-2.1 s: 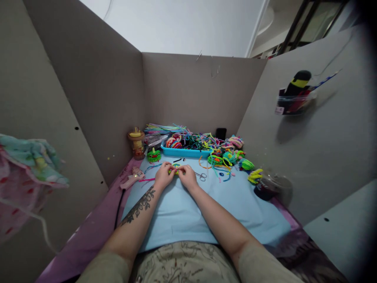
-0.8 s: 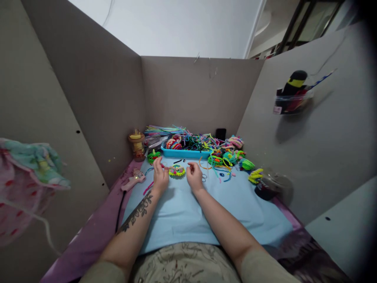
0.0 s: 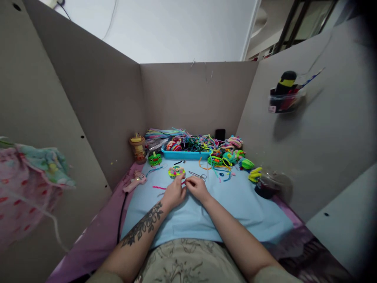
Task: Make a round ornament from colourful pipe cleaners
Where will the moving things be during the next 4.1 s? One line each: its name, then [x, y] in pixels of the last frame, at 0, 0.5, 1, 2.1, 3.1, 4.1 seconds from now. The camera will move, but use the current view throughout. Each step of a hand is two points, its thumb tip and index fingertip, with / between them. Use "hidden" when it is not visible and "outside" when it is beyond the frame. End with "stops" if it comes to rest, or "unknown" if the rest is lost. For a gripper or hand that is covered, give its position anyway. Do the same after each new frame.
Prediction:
pink pipe cleaner: [168, 189] [169, 185] [183, 184] [183, 180] stops
left hand: [183, 188]/[186, 176] [182, 183]/[184, 183] [184, 183]/[187, 183] [181, 181]/[183, 181] [184, 183]/[185, 184] [183, 183]/[184, 184]
right hand: [186, 182]/[184, 185] [185, 182]/[184, 182] [188, 175]/[189, 178] [184, 181]/[185, 181] stops

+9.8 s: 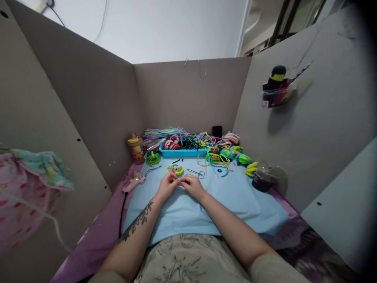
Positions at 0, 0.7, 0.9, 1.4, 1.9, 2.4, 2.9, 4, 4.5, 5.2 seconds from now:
left hand: [180, 180]/[176, 179] [180, 180]/[177, 179] [179, 180]/[180, 180] [179, 180]/[181, 180] [179, 180]/[181, 180] [178, 180]/[180, 181] [182, 183]/[185, 184] [182, 182]/[183, 181] stops

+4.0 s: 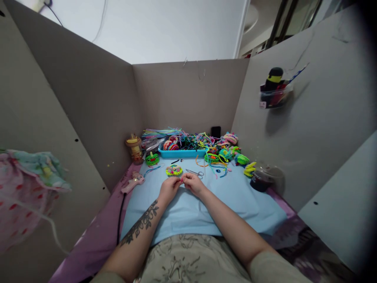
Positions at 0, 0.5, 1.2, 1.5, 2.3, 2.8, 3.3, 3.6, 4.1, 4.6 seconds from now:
right hand: [182, 178]/[182, 180] [181, 177]/[182, 178] [183, 178]/[182, 181] [183, 178]/[181, 182] [182, 176]/[182, 182] [216, 164]/[213, 157] [216, 167]/[211, 160] [216, 167]/[212, 158] [217, 163]/[217, 160] [208, 159]/[211, 157]

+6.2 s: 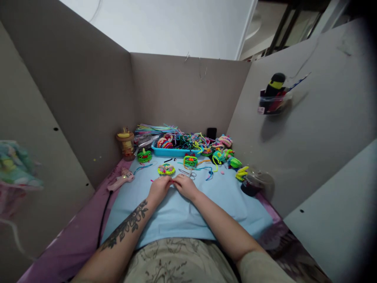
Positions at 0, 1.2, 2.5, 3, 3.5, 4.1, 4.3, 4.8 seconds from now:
right hand: [174, 182]/[170, 182] [175, 177]/[172, 174] [173, 177]/[172, 178] [173, 178]/[170, 179] [171, 180]/[167, 180] [171, 178]/[170, 179] [170, 178]/[170, 180] [174, 177]/[173, 179]

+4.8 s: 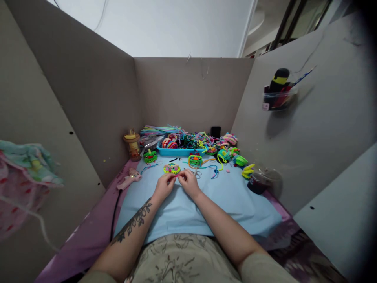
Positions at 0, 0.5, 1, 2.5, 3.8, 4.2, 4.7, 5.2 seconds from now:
right hand: [179, 176]/[179, 177] [178, 177]/[175, 179] [178, 178]/[175, 178] [177, 180]/[177, 181] [173, 183]/[178, 182] [176, 181]/[177, 179] [176, 180]/[174, 180] [178, 177]/[176, 179]

